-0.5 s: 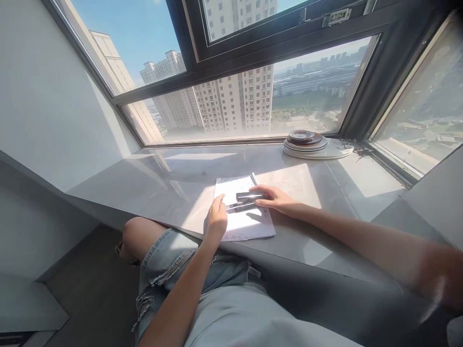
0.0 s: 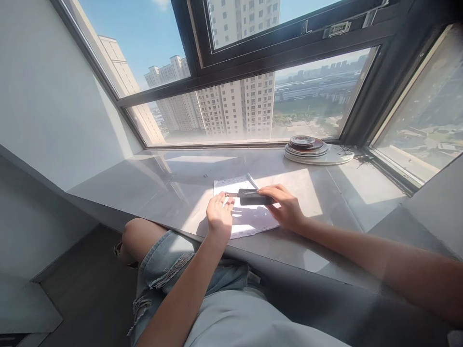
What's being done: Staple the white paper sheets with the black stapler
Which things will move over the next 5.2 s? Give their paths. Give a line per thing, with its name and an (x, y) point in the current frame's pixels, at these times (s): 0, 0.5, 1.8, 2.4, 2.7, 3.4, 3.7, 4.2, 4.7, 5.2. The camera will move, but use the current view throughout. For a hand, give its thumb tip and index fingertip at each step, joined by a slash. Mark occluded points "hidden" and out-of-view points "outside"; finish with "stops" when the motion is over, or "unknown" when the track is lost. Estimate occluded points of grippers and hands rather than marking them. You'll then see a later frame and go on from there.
black stapler: (253, 198) (252, 204) (257, 202) (253, 201) (253, 202) (260, 207) stops
small strip of staples: (205, 176) (205, 176) (205, 176) (205, 176) (205, 176) (205, 176) (205, 176) (205, 176) (208, 189) (238, 192)
left hand: (216, 197)/(225, 191) (229, 201)/(234, 196) (247, 206)/(251, 213) (256, 213)/(254, 226) (234, 203)/(241, 208) (232, 217)/(230, 208) stops
right hand: (264, 201)/(257, 196) (265, 211)/(252, 211) (259, 208)/(263, 203) (263, 217)/(253, 214) (263, 210)/(257, 209) (273, 165)/(270, 164) (266, 168)/(264, 169) (214, 173)/(212, 172) (214, 189)/(209, 190) (241, 191)/(237, 193)

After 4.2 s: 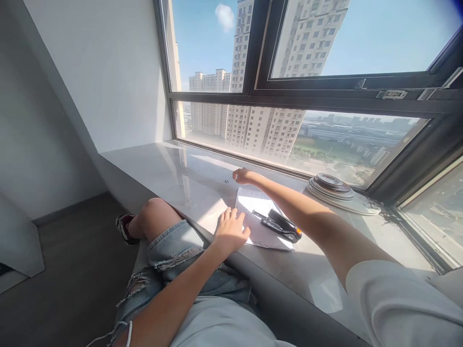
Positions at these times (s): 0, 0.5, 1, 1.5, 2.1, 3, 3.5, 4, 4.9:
black stapler: (280, 226) (280, 226) (280, 226) (280, 226) (280, 226) (280, 226) (277, 221) (279, 223) (297, 214)
small strip of staples: (226, 181) (227, 192) (258, 205) (260, 212) hidden hidden hidden hidden hidden
left hand: (248, 227)/(244, 216) (248, 227)/(244, 217) (247, 227)/(245, 218) (248, 226)/(246, 214) (249, 226)/(246, 214) (250, 226)/(244, 211) (257, 225)/(258, 213) (259, 227)/(263, 210) (286, 242)/(287, 229)
right hand: (237, 180)/(236, 178) (234, 195)/(228, 194) (263, 205)/(259, 205) (264, 214)/(262, 215) (263, 216)/(263, 216) (264, 212)/(267, 206) (279, 229)/(280, 223) (280, 230)/(281, 226) (300, 217)/(296, 213)

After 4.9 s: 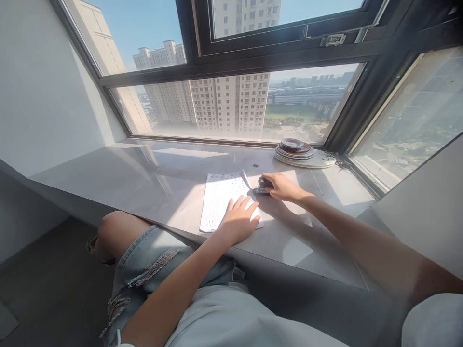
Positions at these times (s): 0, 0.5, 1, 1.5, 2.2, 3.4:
black stapler: (265, 186) (261, 192) stops
left hand: (258, 216)/(258, 202) (254, 216)/(253, 200) (256, 216)/(257, 205) (260, 215)/(260, 200) (261, 216)/(259, 203) (271, 223)/(261, 205)
right hand: (268, 188)/(264, 186) (268, 196)/(264, 194) (265, 196)/(261, 195) (264, 196)/(262, 194) (261, 196)/(262, 193) (255, 186)/(261, 194)

